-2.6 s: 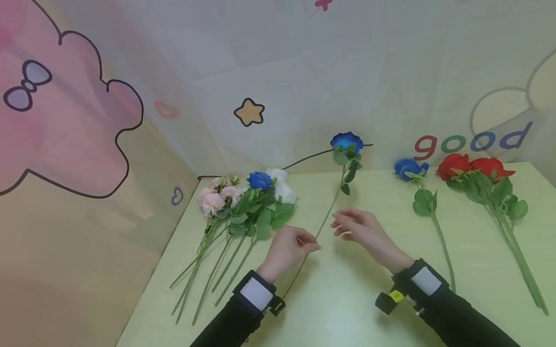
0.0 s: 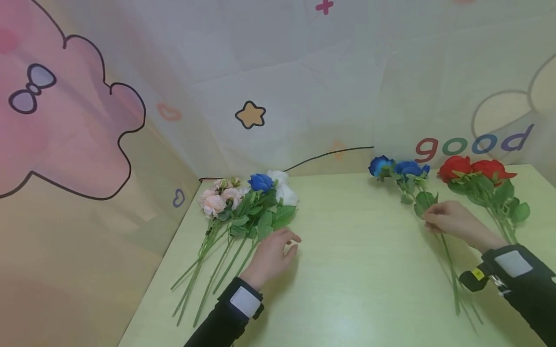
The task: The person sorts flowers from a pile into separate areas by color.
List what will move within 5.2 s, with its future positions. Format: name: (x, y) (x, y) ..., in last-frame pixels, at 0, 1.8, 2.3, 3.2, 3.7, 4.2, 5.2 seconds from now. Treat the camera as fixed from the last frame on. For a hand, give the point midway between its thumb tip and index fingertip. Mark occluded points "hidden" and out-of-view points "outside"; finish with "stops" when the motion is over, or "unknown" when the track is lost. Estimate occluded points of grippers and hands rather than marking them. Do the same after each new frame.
left hand: (302, 239) (300, 241) (295, 238) (258, 232) (224, 230) (213, 242) (205, 239)
right hand: (417, 215) (422, 219) (424, 210) (364, 214) (340, 219) (331, 228) (331, 229)

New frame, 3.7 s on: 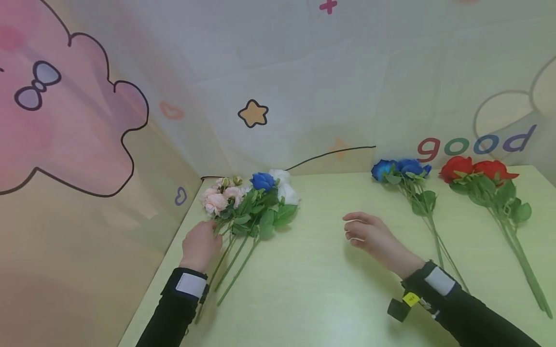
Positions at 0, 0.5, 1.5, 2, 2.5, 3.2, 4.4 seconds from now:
pale pink flower sprig: (210, 232) (208, 234) (203, 229) (196, 219) (212, 205) (267, 212) (322, 220)
left hand: (225, 228) (215, 240) (206, 237) (203, 223) (217, 210) (271, 210) (321, 217)
right hand: (342, 218) (333, 227) (333, 228) (341, 210) (341, 210) (339, 218) (324, 236)

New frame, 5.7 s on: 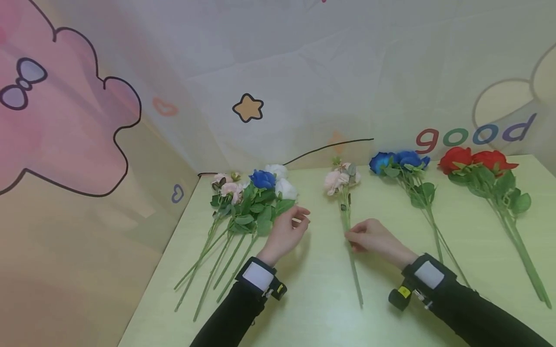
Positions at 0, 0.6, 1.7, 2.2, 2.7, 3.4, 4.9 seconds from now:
pale pink flower sprig: (347, 224) (352, 223) (338, 222) stops
left hand: (311, 213) (310, 215) (307, 216) (307, 219) (294, 218) (259, 234) (255, 248)
right hand: (345, 234) (352, 234) (336, 235) (336, 233) (337, 222) (326, 219) (320, 224)

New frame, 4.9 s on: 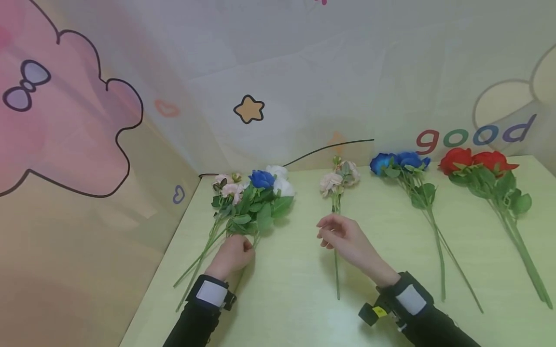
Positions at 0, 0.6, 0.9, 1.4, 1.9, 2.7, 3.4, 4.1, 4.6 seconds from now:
white rose: (262, 226) (278, 215) (288, 208) (300, 206) (303, 208) (300, 214) (290, 219) (285, 218) (282, 218)
deep blue leafy rose: (238, 223) (238, 223) (238, 223) (238, 223) (238, 223) (238, 223) (227, 225) (220, 227) (219, 228)
pale pink flower sprig: (213, 230) (213, 230) (213, 230) (213, 230) (213, 230) (213, 230) (208, 226) (198, 229) (196, 231)
white rose: (248, 209) (248, 209) (248, 209) (248, 209) (248, 209) (248, 209) (238, 212) (229, 215) (228, 216)
left hand: (256, 248) (281, 234) (295, 224) (307, 218) (289, 218) (238, 235) (224, 240) stops
right hand: (321, 225) (320, 228) (310, 238) (307, 246) (308, 246) (302, 246) (296, 252) (291, 251) (289, 252)

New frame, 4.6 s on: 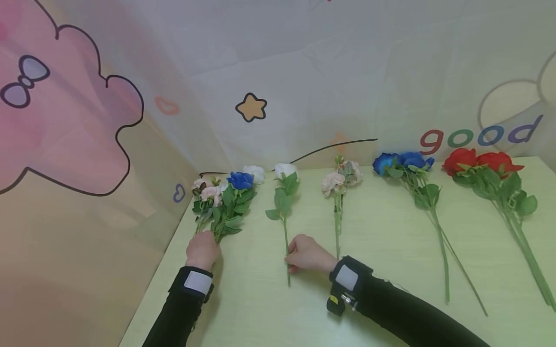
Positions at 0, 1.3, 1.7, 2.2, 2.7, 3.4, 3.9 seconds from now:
deep blue leafy rose: (221, 227) (221, 227) (221, 227) (220, 228) (222, 220) (269, 200) (301, 193)
left hand: (222, 241) (219, 242) (218, 248) (219, 247) (225, 238) (273, 220) (308, 209)
right hand: (290, 252) (308, 237) (311, 238) (310, 239) (312, 236) (326, 229) (337, 223)

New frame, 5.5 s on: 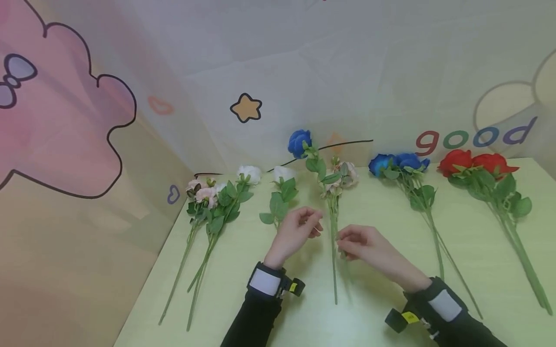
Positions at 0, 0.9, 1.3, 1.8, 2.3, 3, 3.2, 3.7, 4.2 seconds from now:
blue rose with light-blue center: (426, 218) (426, 218) (426, 218) (426, 218) (426, 218) (411, 219) (407, 214) stops
deep blue leafy rose: (328, 204) (434, 212) (432, 217) (437, 219) (432, 220) (420, 219) stops
blue rose: (430, 212) (430, 212) (430, 212) (430, 212) (429, 214) (417, 214) stops
left hand: (323, 213) (316, 212) (317, 212) (315, 211) (316, 212) (315, 212) (315, 211) (310, 210) (288, 211)
right hand: (337, 238) (433, 246) (437, 257) (438, 238) (430, 238) (419, 233) (419, 225) (381, 208) (346, 211)

